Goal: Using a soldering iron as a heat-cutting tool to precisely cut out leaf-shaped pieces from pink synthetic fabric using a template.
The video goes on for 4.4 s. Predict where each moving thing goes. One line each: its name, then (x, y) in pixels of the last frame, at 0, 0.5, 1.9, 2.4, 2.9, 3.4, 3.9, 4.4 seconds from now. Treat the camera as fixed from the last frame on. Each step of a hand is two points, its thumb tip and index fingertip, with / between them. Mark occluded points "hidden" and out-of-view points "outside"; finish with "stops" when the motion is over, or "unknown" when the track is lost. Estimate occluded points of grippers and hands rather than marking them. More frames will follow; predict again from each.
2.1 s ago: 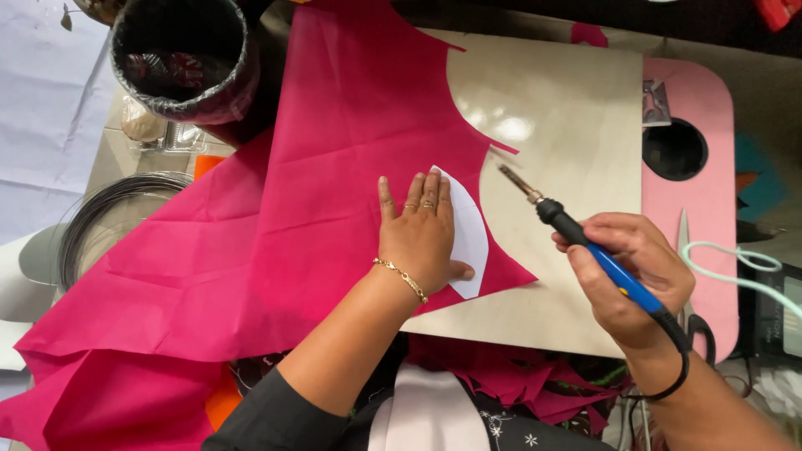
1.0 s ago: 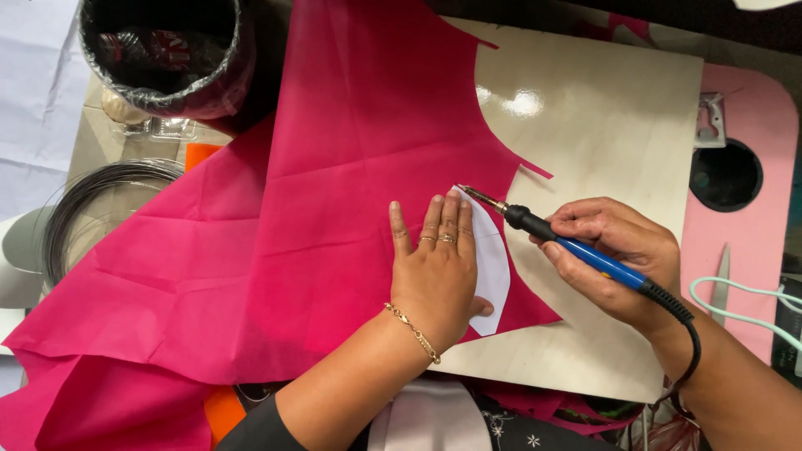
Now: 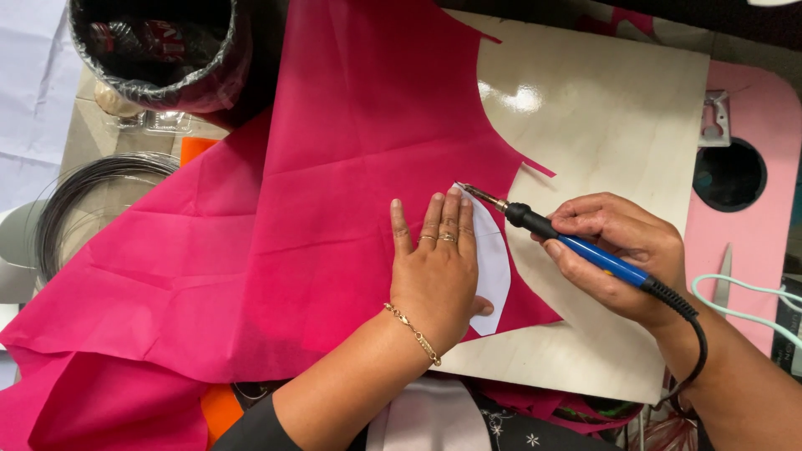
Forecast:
blue and black soldering iron: (574, 244) (578, 247) (594, 262) (601, 270) (606, 277) (609, 286) (613, 296) (614, 305)
right hand: (548, 245)/(555, 233) (554, 251)/(561, 236) (571, 265)/(574, 251) (580, 276)/(584, 259) (583, 283)/(595, 271) (588, 289)/(600, 280) (591, 299)/(599, 283) (591, 306)/(600, 289)

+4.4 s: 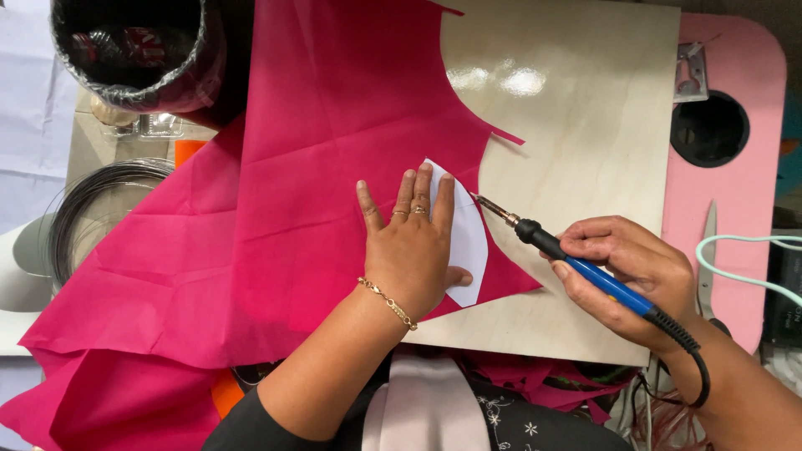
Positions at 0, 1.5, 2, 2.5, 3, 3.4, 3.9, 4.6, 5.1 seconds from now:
blue and black soldering iron: (578, 263) (580, 292) (578, 302) (571, 316) (565, 329) (561, 342) (558, 357) (555, 372) (553, 384)
left hand: (470, 280)/(445, 178) (469, 282)/(463, 208) (469, 281)/(462, 209) (468, 282)/(462, 209) (468, 282)/(461, 210) (468, 282)/(461, 208) (466, 283)/(460, 212) stops
right hand: (555, 266)/(564, 249) (562, 296)/(566, 278) (558, 303)/(569, 290) (552, 315)/(564, 300) (546, 327)/(557, 312) (543, 337)/(554, 323) (539, 350)/(552, 338) (539, 363)/(552, 353) (535, 375)/(549, 366)

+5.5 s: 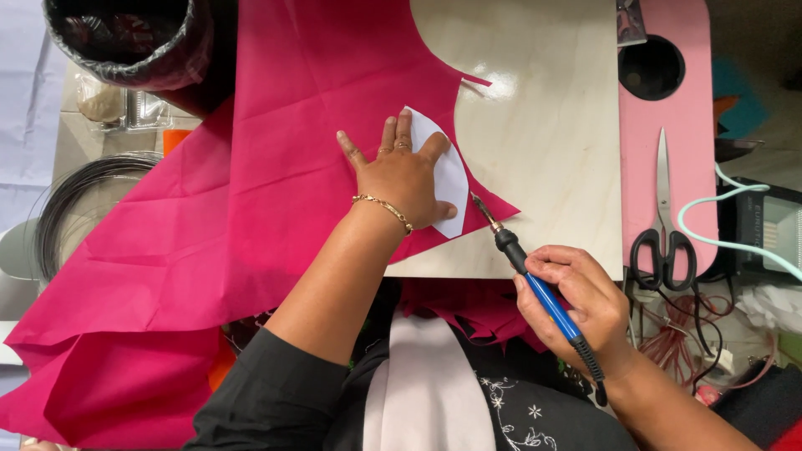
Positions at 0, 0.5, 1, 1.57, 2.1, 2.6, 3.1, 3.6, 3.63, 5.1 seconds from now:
blue and black soldering iron: (534, 282) (533, 291) (537, 303) (564, 288) (538, 278) (525, 276) (518, 276) (513, 276) (513, 276) (509, 285)
left hand: (451, 216)/(442, 154) (451, 217)/(443, 151) (452, 218)/(442, 152) (451, 212)/(456, 167) (454, 198)/(458, 156) (453, 199)/(458, 154) (454, 198)/(462, 164) (452, 198)/(462, 171) (452, 198)/(463, 172) (455, 205)/(464, 174)
right hand: (518, 278)/(529, 266) (518, 286)/(527, 274) (522, 294)/(534, 286) (552, 282)/(566, 277) (526, 273)/(541, 262) (515, 266)/(526, 261) (508, 265)/(518, 260) (502, 266)/(512, 260) (502, 266)/(512, 260) (496, 274)/(509, 268)

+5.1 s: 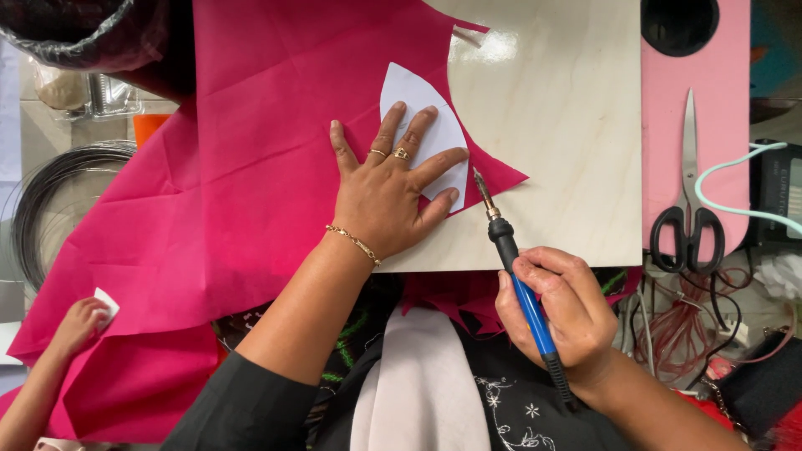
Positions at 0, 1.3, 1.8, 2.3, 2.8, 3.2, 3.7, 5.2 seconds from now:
blue and black soldering iron: (520, 284) (510, 290) (509, 298) (509, 306) (510, 315) (510, 322) (509, 331) (553, 133)
left hand: (456, 191)/(464, 153) (456, 191)/(464, 153) (456, 190)/(464, 153) (455, 192)/(462, 155) (454, 192)/(463, 155) (455, 192)/(462, 155) (455, 191)/(463, 155) (454, 198)/(447, 147)
right hand: (505, 271)/(519, 265) (496, 279)/(510, 273) (494, 284)/(507, 278) (494, 292)/(508, 286) (493, 302)/(507, 294) (493, 307)/(507, 300) (493, 317)/(506, 312) (487, 164)/(540, 134)

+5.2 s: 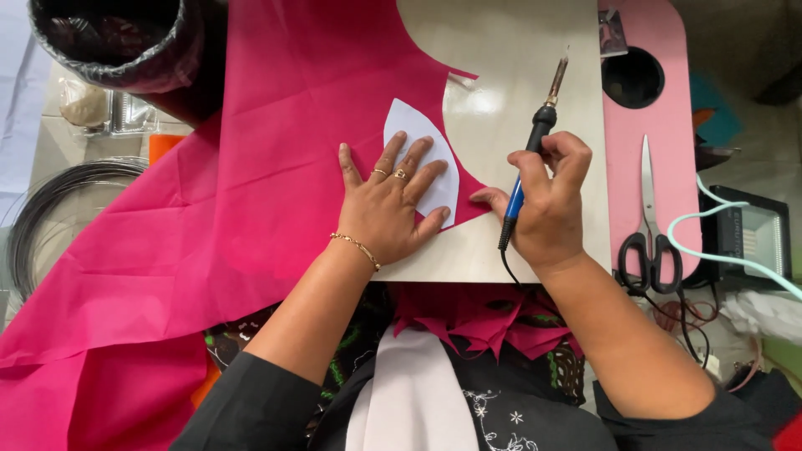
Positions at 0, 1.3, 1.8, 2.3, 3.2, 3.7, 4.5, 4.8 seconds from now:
blue and black soldering iron: (530, 157) (607, 166) (560, 140) (526, 45) (416, 34) (414, 53) (407, 60) (405, 60)
left hand: (446, 213)/(440, 169) (434, 195)/(429, 148) (435, 191)/(426, 133) (470, 204)/(429, 152) (509, 230)/(425, 153) stops
right hand: (475, 182)/(520, 157) (584, 151)/(601, 146) (525, 115)/(556, 118) (483, 42)/(511, 20) (392, 80)/(397, 80) (396, 95)/(396, 94) (388, 101)/(391, 103) (389, 102)/(391, 101)

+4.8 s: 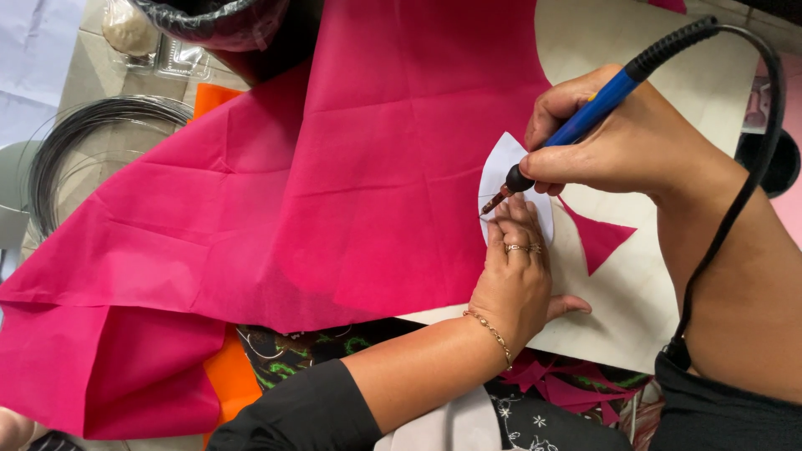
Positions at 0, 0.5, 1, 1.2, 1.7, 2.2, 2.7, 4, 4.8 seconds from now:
blue and black soldering iron: (573, 129) (571, 127) (572, 120) (572, 119) (575, 112) (576, 106) (580, 99) (589, 84) (597, 76)
left hand: (591, 307)/(530, 205) (590, 306)/(530, 207) (591, 307)/(529, 206) (593, 308)/(528, 206) (598, 304)/(528, 204) (607, 295)/(530, 203) (608, 291)/(528, 202) (610, 287)/(530, 202) (616, 284)/(559, 191)
right hand: (532, 167)/(537, 169) (531, 165)/(537, 165) (534, 158)/(537, 160) (532, 157)/(536, 157) (537, 148)/(537, 151) (535, 142)/(536, 144) (541, 133)/(538, 135) (548, 117)/(551, 118) (551, 109)/(563, 107)

